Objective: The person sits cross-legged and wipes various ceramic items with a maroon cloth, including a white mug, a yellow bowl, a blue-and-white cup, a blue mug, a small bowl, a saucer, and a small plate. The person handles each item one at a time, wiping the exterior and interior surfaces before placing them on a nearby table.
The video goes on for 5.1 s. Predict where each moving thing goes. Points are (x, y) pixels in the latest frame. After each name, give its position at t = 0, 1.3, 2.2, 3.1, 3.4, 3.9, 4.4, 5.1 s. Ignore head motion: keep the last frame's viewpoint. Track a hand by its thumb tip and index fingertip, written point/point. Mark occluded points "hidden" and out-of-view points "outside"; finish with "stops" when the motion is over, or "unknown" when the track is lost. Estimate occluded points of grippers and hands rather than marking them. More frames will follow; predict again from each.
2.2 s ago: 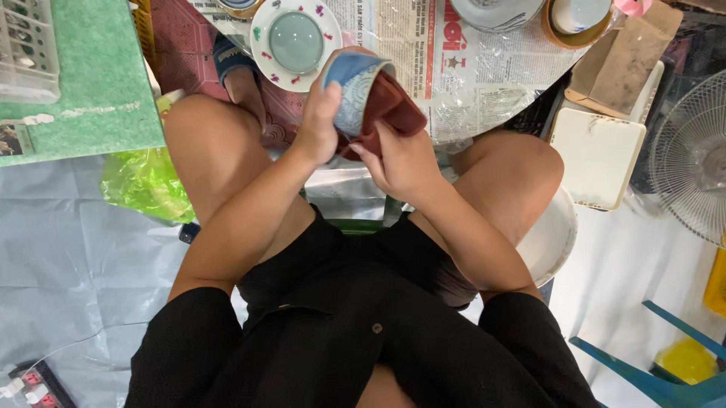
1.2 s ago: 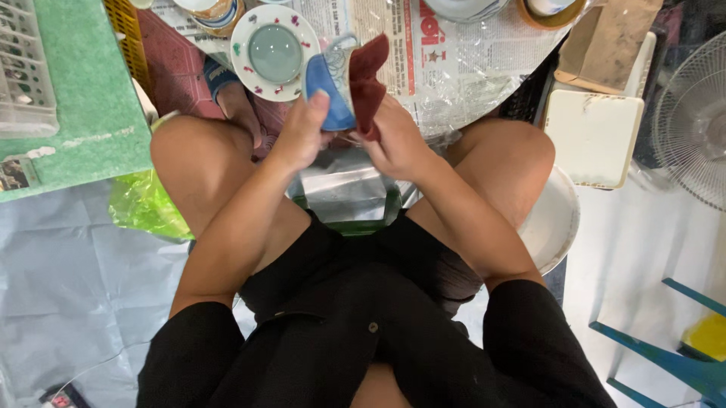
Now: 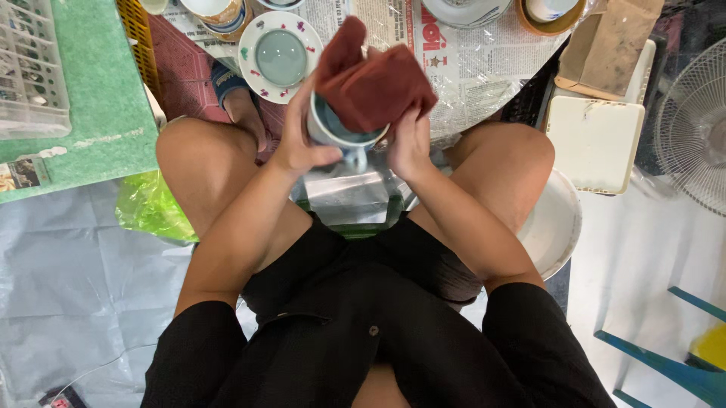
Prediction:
maroon cloth: (374, 84) (490, 29) (474, 49) (446, 48) (557, 109) (654, 310) (628, 243) (350, 90)
blue mug: (346, 122) (368, 9) outside stops
small blue-green patterned bowl: (280, 57) (280, 57) (280, 57) (280, 36) (409, 64) (566, 211) (572, 239) (358, 134)
left hand: (335, 151)/(333, 64) (373, 50)/outside (362, 45)/outside (296, 72)/(277, 0) (401, 102)/(414, 22) (556, 219)/(570, 214) (541, 263)/(597, 203) (335, 92)/(372, 72)
right hand: (383, 113)/(396, 67) (563, 37)/outside (551, 48)/(509, 7) (519, 42)/(478, 11) (639, 146)/(610, 91) (700, 355)/(698, 313) (602, 266)/(622, 240) (350, 180)/(353, 111)

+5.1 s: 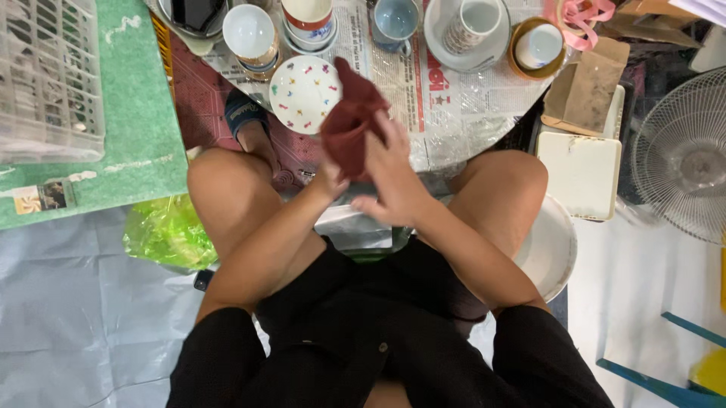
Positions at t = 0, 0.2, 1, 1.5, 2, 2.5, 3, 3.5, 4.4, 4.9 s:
maroon cloth: (352, 122) (325, 136) (409, 163) (412, 134) (404, 132) (390, 151) (386, 143) (390, 145) (394, 145) (386, 153)
small blue-green patterned bowl: (356, 160) (299, 131) (374, 157) (384, 129) (372, 128) (366, 153) (359, 148) (363, 168) (368, 140) (366, 167)
left hand: (337, 123)/(369, 106) (288, 125)/(336, 102) (312, 118)/(349, 108) (364, 144)/(364, 137) (340, 115)/(342, 129) (362, 136)/(354, 149) (334, 128)/(356, 142) (361, 160)/(359, 169) (352, 132)/(368, 128) (354, 153)/(352, 168)
right hand: (349, 202)/(353, 140) (343, 196)/(336, 157) (377, 177)/(398, 139) (413, 133)/(410, 122) (397, 139)/(393, 125) (391, 133)/(378, 139) (391, 140)/(381, 124) (396, 151)/(389, 162) (397, 145)/(393, 128) (391, 162)/(377, 127)

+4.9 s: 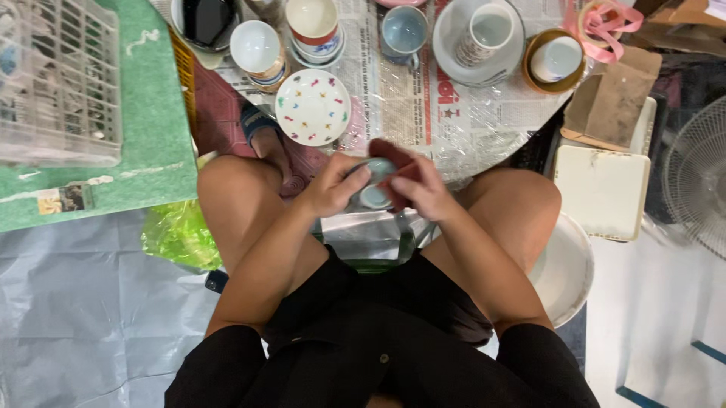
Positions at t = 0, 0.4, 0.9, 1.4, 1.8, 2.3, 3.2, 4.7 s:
maroon cloth: (395, 170) (391, 170) (397, 168) (387, 168) (362, 145) (345, 145) (323, 140) (486, 124)
small blue-green patterned bowl: (373, 184) (362, 166) (370, 153) (333, 151) (325, 145) (317, 140) (289, 129) (404, 33)
left hand: (362, 169)/(360, 183) (333, 153)/(357, 156) (357, 175)/(355, 129) (323, 184)/(329, 99) (351, 173)/(359, 125) (293, 135)/(336, 128) (254, 117)/(309, 91) (392, 82)/(384, 41)
right hand: (399, 180)/(387, 143) (384, 178)/(391, 146) (394, 170)/(392, 148) (387, 175)/(385, 155) (361, 189)/(369, 142) (349, 192)/(342, 161) (361, 193)/(336, 162) (535, 122)/(512, 94)

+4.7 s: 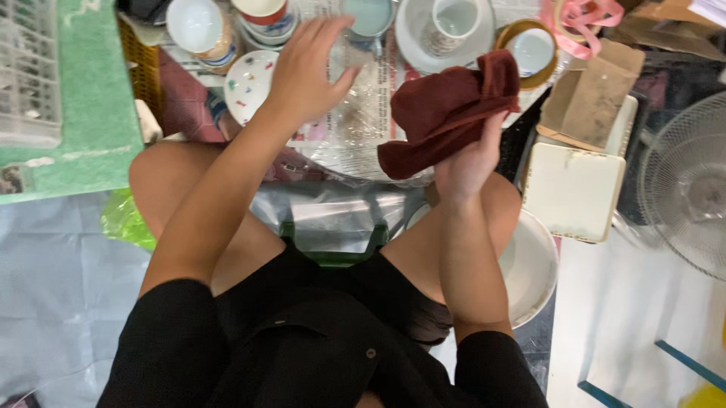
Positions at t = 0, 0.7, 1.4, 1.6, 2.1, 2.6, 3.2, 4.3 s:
maroon cloth: (451, 113) (405, 101) (512, 238) (590, 383) (622, 389) (560, 160) (292, 144) (355, 135)
white saucer with colorful motifs: (256, 86) (264, 85) (391, 136) (553, 237) (600, 323) (330, 134) (272, 109) (282, 117)
left hand: (352, 69)/(339, 24) (242, 97)/(237, 103) (346, 120)/(349, 118) (509, 205)/(515, 186) (561, 289)/(585, 273) (301, 117)/(305, 87) (246, 113)/(254, 84) (272, 109)/(265, 102)
right hand: (502, 111)/(478, 80) (450, 88)/(427, 66) (579, 250)/(580, 210) (660, 407)/(676, 382) outside/(715, 399) (637, 181)/(651, 137) (317, 173)/(288, 126) (383, 145)/(367, 97)

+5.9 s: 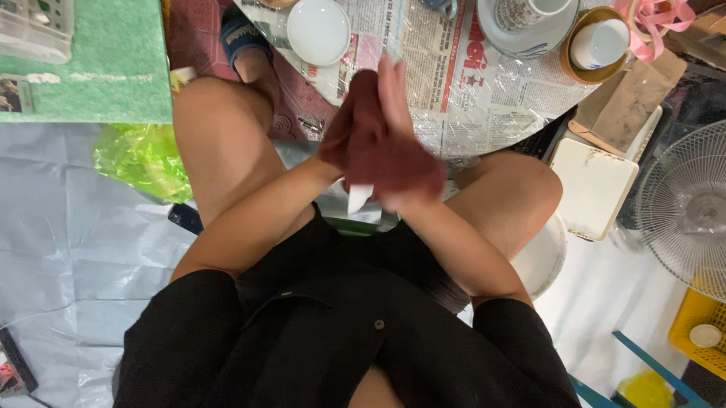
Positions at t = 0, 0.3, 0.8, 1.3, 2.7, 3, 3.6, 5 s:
maroon cloth: (377, 145) (324, 114) (337, 149) (424, 92) (444, 100) (379, 101) (327, 115) (566, 80)
white saucer with colorful motifs: (358, 187) (311, 157) (296, 130) (268, 87) (317, 93) (351, 68) hidden (442, 62)
left hand: (370, 102)/(379, 102) (346, 96)/(358, 97) (325, 68)/(338, 69) (294, 50)/(298, 57) (337, 73)/(347, 82) (364, 75)/(383, 61) (342, 77)/(362, 74) (413, 72)/(402, 100)
right hand: (363, 148)/(383, 94) (347, 141)/(362, 95) (334, 183)/(333, 142) (486, 104)/(463, 102) (450, 129)/(454, 103) (393, 139)/(391, 103) (341, 171)/(347, 138) (631, 110)/(608, 57)

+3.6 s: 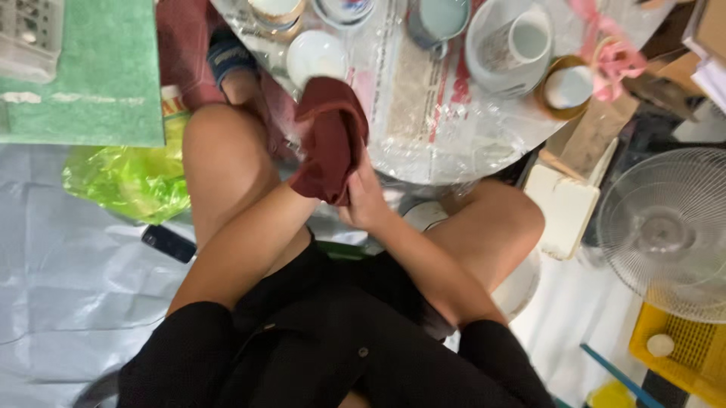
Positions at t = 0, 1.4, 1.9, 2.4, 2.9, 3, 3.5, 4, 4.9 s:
maroon cloth: (330, 138) (556, 109) (555, 121) (530, 120) (517, 116) (518, 118) (604, 241) (594, 344) (575, 122)
white mug: (316, 58) (316, 58) (316, 58) (316, 58) (324, 48) (323, 50) (478, 139) (473, 132) (460, 114)
left hand: (344, 100)/(363, 97) (409, 94)/(398, 120) (402, 116)/(384, 112) (359, 88)/(313, 34) (348, 69)/(307, 33) (350, 68)/(309, 30) (466, 166)/(476, 122) (530, 257)/(573, 276) (429, 140)/(457, 65)
right hand: (343, 192)/(350, 161) (616, 139)/(594, 90) (593, 146)/(583, 100) (557, 104)/(559, 81) (554, 105)/(558, 73) (561, 103)/(562, 73) (658, 269)/(642, 254) (629, 384)/(634, 365) (553, 210)/(562, 121)

